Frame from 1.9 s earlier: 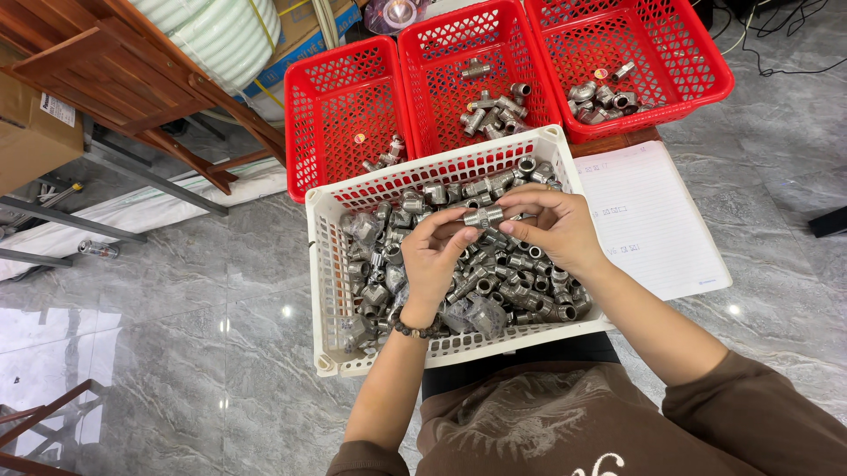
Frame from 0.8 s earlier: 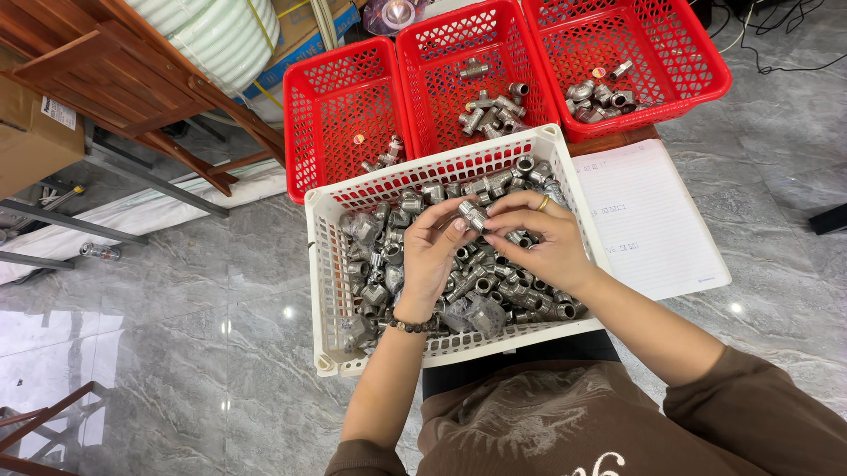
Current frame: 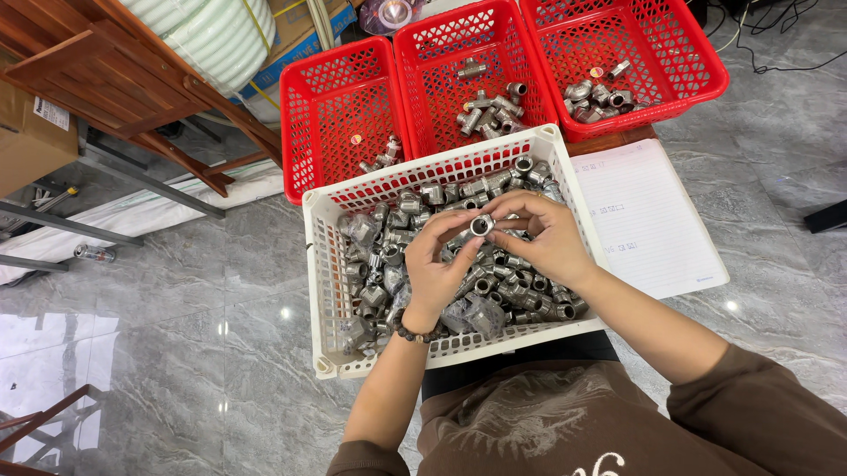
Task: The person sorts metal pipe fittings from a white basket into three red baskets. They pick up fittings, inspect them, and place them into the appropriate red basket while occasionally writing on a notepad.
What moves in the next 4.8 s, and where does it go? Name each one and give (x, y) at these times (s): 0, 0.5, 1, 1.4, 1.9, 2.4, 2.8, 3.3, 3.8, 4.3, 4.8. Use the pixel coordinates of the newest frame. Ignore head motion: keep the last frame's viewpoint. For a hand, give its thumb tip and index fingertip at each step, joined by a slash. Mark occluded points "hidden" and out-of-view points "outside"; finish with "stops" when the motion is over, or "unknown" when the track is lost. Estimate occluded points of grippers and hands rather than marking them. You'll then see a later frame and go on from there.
silver metal pipe fitting: (480, 226) (483, 226) (595, 61) (605, 72) hidden hidden hidden hidden hidden hidden hidden
left hand: (482, 238)/(467, 218) (475, 235)/(462, 214) (454, 227)/(450, 207) (441, 214)/(441, 201) (432, 211)/(435, 202) (433, 211)/(435, 201) (439, 214)/(441, 203) (453, 216)/(460, 206) (466, 220)/(462, 200) (462, 216)/(460, 197) (470, 222)/(462, 201)
right hand: (485, 235)/(491, 219) (489, 245)/(491, 215) (591, 61)/(596, 64) (599, 69)/(632, 63) (533, 91)/(523, 84) (516, 256)/(498, 251) (521, 255)/(511, 262) (499, 217)/(493, 194) stops

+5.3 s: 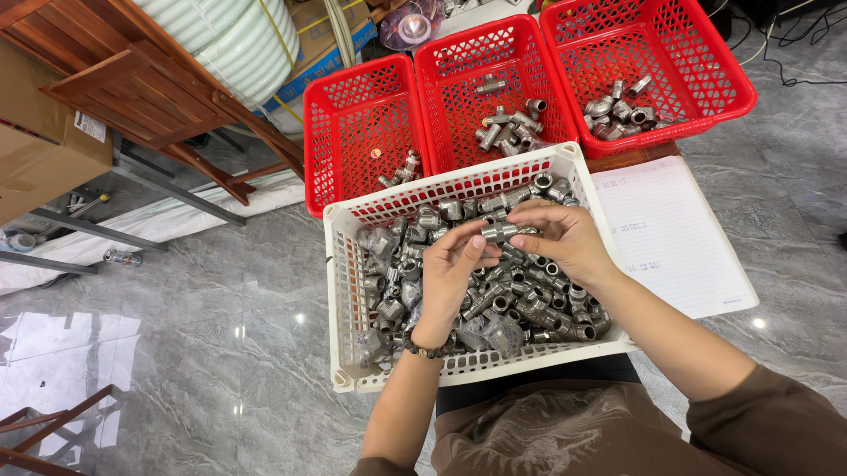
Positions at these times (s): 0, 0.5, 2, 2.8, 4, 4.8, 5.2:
silver metal pipe fitting: (500, 233) (499, 230) (496, 228) (502, 243) (635, 96) hidden hidden
left hand: (480, 240)/(484, 224) (486, 245)/(483, 223) (480, 238)/(475, 210) (492, 253)/(491, 231) (465, 238)/(463, 217) (459, 234)/(460, 215) (459, 233)/(460, 214)
right hand: (510, 241)/(509, 217) (511, 236)/(509, 213) (505, 242)/(511, 213) (499, 254)/(493, 225) (636, 90)/(659, 86) (506, 245)/(491, 239) (505, 267)/(500, 267)

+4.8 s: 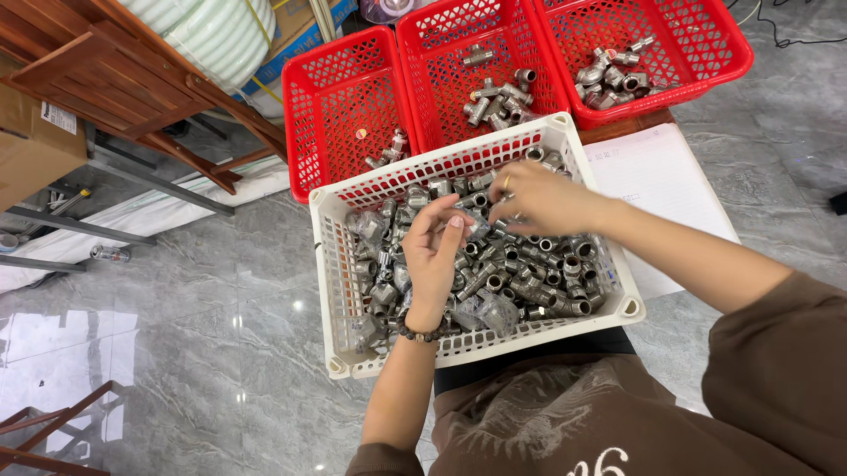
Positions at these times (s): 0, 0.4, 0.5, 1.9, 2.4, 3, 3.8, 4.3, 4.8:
left hand: (456, 219)/(457, 199) (456, 218)/(456, 197) (457, 218)/(457, 197) (450, 211)/(452, 194) (451, 212)/(452, 194) (465, 212)/(469, 196) (481, 224)/(470, 202) (484, 222)/(477, 200) (482, 223)/(483, 200)
right hand: (505, 227)/(490, 222) (504, 250)/(499, 250) (501, 251)/(500, 250) (506, 248)/(507, 247) (490, 235)/(493, 223) (497, 211)/(489, 187) (500, 213)/(494, 192) (508, 211)/(509, 189) (505, 225)/(512, 192)

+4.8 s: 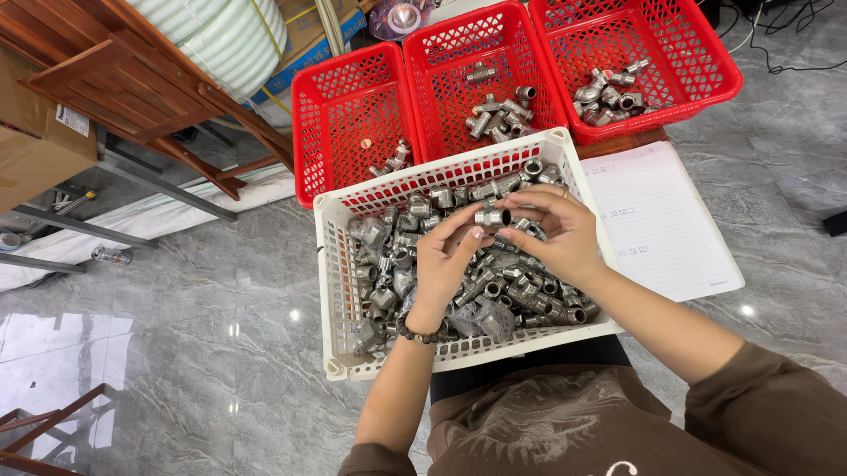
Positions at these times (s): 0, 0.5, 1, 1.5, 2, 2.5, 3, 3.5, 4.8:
silver metal pipe fitting: (492, 217) (491, 221) (486, 223) (486, 233) (616, 52) hidden hidden hidden hidden
left hand: (478, 229)/(479, 208) (477, 230)/(481, 207) (480, 237)/(471, 210) (487, 243)/(478, 219) (457, 227)/(460, 213) (455, 226)/(459, 212) (458, 229)/(459, 214) (458, 225)/(461, 209) (475, 225)/(476, 206)
right hand: (499, 232)/(506, 200) (494, 234)/(499, 215) (493, 230)/(494, 212) (489, 239)/(490, 221) (605, 76)/(619, 59) (629, 93)/(657, 86) (557, 108)/(550, 101) (541, 244)/(540, 250) (498, 220)/(502, 203)

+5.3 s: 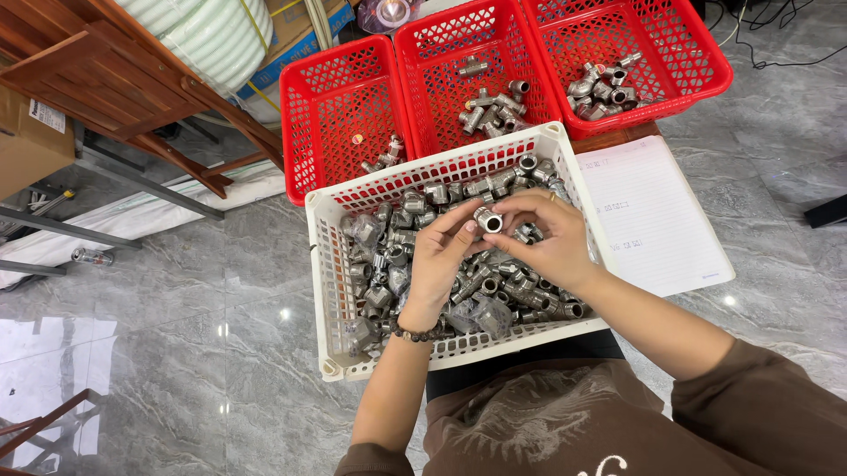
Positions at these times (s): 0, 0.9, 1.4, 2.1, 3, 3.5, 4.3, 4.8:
silver metal pipe fitting: (488, 219) (486, 218) (488, 221) (484, 230) (547, 126) (595, 93) hidden hidden
left hand: (470, 223)/(475, 204) (472, 230)/(463, 208) (474, 231)/(470, 209) (488, 241)/(474, 222) (466, 225)/(467, 207) (456, 217)/(457, 200) (463, 223)/(466, 207) (476, 226)/(482, 216)
right hand: (487, 236)/(494, 208) (496, 227)/(492, 204) (500, 232)/(502, 206) (491, 234)/(484, 210) (556, 135)/(563, 122) (581, 101)/(593, 94) (562, 235)/(566, 218) (590, 239)/(584, 225)

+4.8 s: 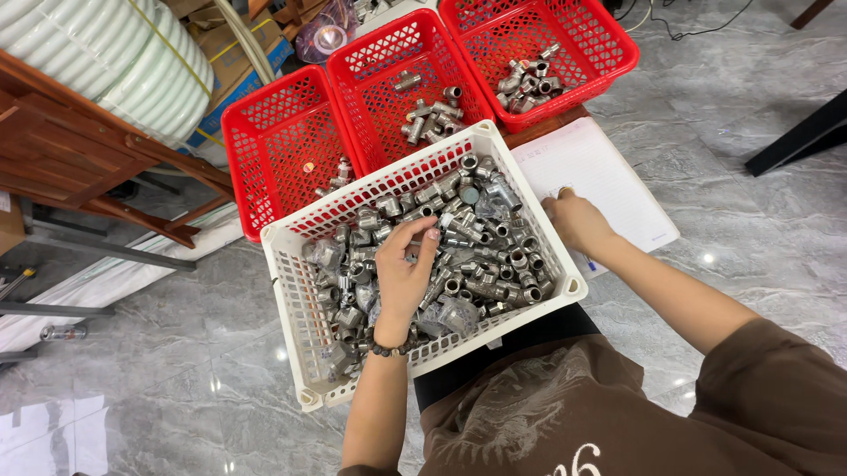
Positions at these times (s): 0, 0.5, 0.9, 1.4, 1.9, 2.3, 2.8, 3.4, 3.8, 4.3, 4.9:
blue ballpoint pen: (586, 257) (637, 186) (657, 224) (647, 217) (644, 217) (644, 216) (645, 219) (641, 219) (640, 217) (623, 195) hidden
right hand: (550, 223)/(543, 211) (612, 183)/(619, 173) (610, 202)/(608, 203) (589, 206)/(600, 214) (595, 205)/(601, 213) (597, 207)/(601, 214) (597, 209)/(601, 217) (597, 208)/(601, 216) (593, 208)/(600, 217) (580, 179)/(590, 171) (547, 178)/(534, 173)

